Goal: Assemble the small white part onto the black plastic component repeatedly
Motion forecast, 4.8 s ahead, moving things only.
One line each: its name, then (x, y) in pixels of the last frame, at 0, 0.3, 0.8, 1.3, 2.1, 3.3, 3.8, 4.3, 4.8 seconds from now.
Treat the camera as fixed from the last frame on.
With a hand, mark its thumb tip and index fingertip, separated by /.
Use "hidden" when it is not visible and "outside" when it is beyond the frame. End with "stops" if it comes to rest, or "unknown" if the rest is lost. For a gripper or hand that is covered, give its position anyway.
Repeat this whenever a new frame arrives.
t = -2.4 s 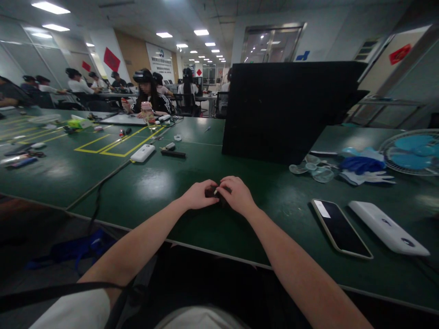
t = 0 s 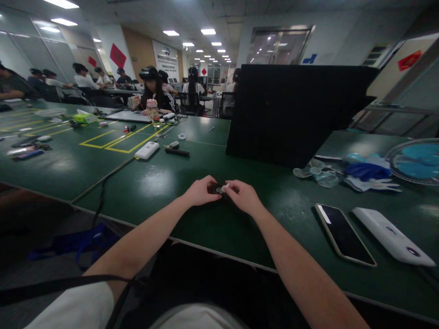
black plastic component: (215, 189) (215, 189) (214, 189) (169, 177) (150, 165) (206, 176) (212, 182) (213, 187) (214, 186)
bunch of small white key-like parts: (225, 189) (226, 189) (225, 189) (176, 178) (157, 181) (226, 205) (226, 205) (226, 205) (221, 208)
left hand: (220, 197)/(216, 186) (220, 198)/(216, 185) (220, 197)/(216, 186) (171, 183)/(171, 171) (153, 166)/(143, 160) (208, 179)/(205, 170) (213, 186)/(211, 175) (219, 193)/(218, 181) (216, 190)/(215, 179)
right hand: (226, 188)/(227, 192) (230, 185)/(230, 179) (228, 183)/(229, 187) (233, 182)/(235, 193) (231, 185)/(234, 193) (240, 200)/(228, 190) (235, 191)/(234, 186) (220, 187)/(217, 186) (222, 204)/(218, 199)

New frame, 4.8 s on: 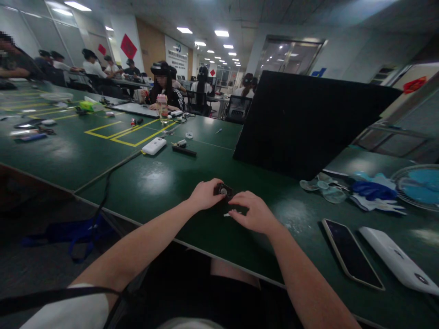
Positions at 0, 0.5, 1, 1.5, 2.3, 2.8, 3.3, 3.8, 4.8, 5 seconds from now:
black plastic component: (222, 190) (223, 193) (223, 195) (222, 194) (192, 173) (178, 163) (245, 198) (209, 175) (220, 191) (221, 193)
bunch of small white key-like parts: (228, 214) (237, 193) (234, 197) (233, 196) (168, 176) (179, 176) (202, 189) (234, 207) hidden hidden
small round silver-white piece: (224, 192) (225, 195) (227, 196) (226, 196) hidden hidden hidden hidden (238, 196) (228, 192)
left hand: (224, 194)/(223, 183) (225, 199)/(224, 188) (227, 203)/(225, 191) (227, 203)/(225, 191) (159, 172)/(163, 162) (180, 164)/(174, 157) (247, 204)/(244, 191) (211, 177)/(206, 169) (221, 196)/(220, 185) (225, 200)/(225, 188)
right hand: (231, 211)/(227, 205) (239, 193)/(237, 191) (256, 182)/(250, 200) (255, 183)/(254, 203) (250, 186)/(251, 205) (250, 186)/(251, 205) (272, 179)/(262, 198) (245, 192)/(244, 195) (238, 199)/(236, 192) (231, 196)/(228, 195)

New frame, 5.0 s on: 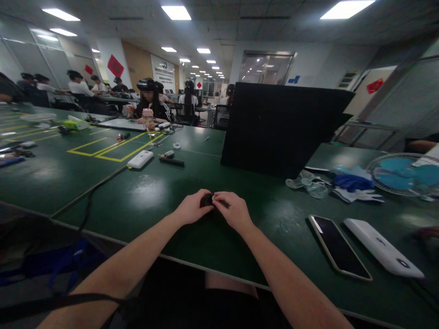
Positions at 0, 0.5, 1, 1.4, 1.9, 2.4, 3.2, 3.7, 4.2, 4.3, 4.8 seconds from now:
black plastic component: (207, 200) (208, 201) (207, 199) (207, 201) (207, 200) (207, 202) (147, 185) (125, 176) (174, 174) (187, 178) (231, 204)
bunch of small white key-like parts: hidden hidden (230, 208) (220, 196) (218, 201) (219, 203) (153, 187) (149, 184) hidden hidden hidden
left hand: (211, 207)/(211, 194) (211, 208)/(210, 196) (209, 203)/(207, 192) (211, 207)/(209, 196) (212, 208)/(210, 197) (211, 209)/(210, 197) (146, 190)/(153, 179) (129, 179)/(119, 170) (176, 175)/(169, 169) (189, 180)/(183, 173) (234, 209)/(232, 197)
right hand: (216, 202)/(214, 202) (226, 199)/(220, 197) (231, 211)/(227, 207) (220, 199)/(218, 193) (218, 204)/(217, 203) (236, 188)/(238, 206) (230, 200)/(235, 208) (230, 201)/(235, 208) (230, 201)/(235, 208) (230, 201)/(236, 209) (242, 186)/(241, 201)

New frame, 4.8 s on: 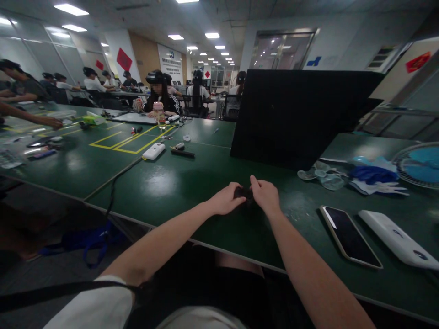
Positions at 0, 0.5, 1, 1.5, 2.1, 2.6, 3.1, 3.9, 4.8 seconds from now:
black plastic component: (241, 193) (207, 180) (213, 189) (214, 192) (214, 187) (216, 192) stops
bunch of small white key-like parts: hidden hidden hidden hidden (231, 201) (226, 191) (223, 193) stops
small round silver-white piece: hidden (231, 197) (218, 188) (219, 192) (215, 187) (219, 193) stops
left hand: (245, 198)/(242, 187) (208, 184)/(205, 174) (219, 196)/(220, 185) (221, 198)/(221, 187) (216, 191)/(214, 181) (221, 198)/(220, 186) (222, 198)/(219, 187) (221, 199)/(219, 187) (218, 199)/(218, 188)
right hand: (252, 176)/(251, 191) (223, 199)/(223, 196) (221, 192)/(218, 192) (223, 190)/(223, 189) (235, 202)/(228, 199) (226, 189)/(229, 190) (223, 191)/(222, 191) (225, 189)/(226, 191) (236, 186)/(245, 200)

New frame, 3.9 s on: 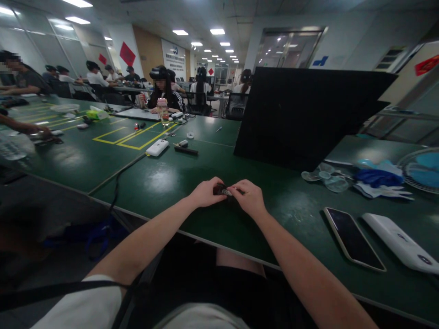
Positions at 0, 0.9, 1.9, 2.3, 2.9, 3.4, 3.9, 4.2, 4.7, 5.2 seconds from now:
black plastic component: (220, 190) (220, 190) (143, 162) (159, 160) (237, 186) (213, 171) (217, 181) (218, 185) stops
left hand: (226, 197)/(224, 186) (223, 198)/(223, 186) (146, 165)/(137, 157) (162, 162)/(154, 155) (237, 191)/(235, 180) (215, 174)/(210, 167) (219, 186)/(217, 175) (222, 191)/(221, 179) stops
right hand: (230, 188)/(231, 190) (242, 185)/(249, 200) (239, 192)/(246, 202) (238, 192)/(246, 202) (259, 172)/(255, 191) (242, 193)/(232, 186) (242, 187)/(243, 185) (227, 189)/(226, 188) (225, 193)/(223, 191) (234, 198)/(231, 197)

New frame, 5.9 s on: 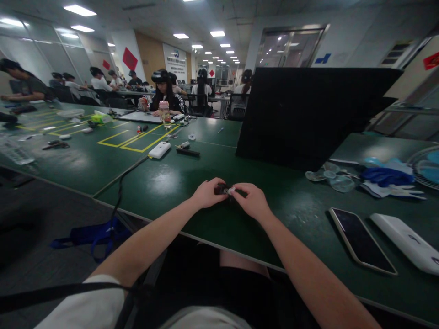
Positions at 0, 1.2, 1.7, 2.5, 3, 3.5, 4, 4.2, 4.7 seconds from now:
black plastic component: (222, 189) (214, 186) (168, 178) (191, 166) (254, 198) (208, 171) (214, 184) (216, 187) (221, 192)
bunch of small white key-like parts: (231, 191) (224, 188) (172, 178) hidden hidden hidden hidden hidden hidden
left hand: (226, 196)/(225, 185) (216, 192)/(215, 181) (165, 180)/(173, 172) (192, 168)/(187, 164) (256, 203)/(252, 191) (210, 174)/(206, 167) (215, 189)/(215, 177) (217, 192)/(217, 180) (222, 199)/(224, 186)
right hand: (233, 192)/(232, 191) (244, 192)/(249, 199) (244, 193)/(248, 199) (243, 192)/(248, 199) (278, 171)/(267, 182) (233, 204)/(231, 197) (234, 198)/(230, 196) (234, 188)/(228, 185) (232, 186)/(227, 181)

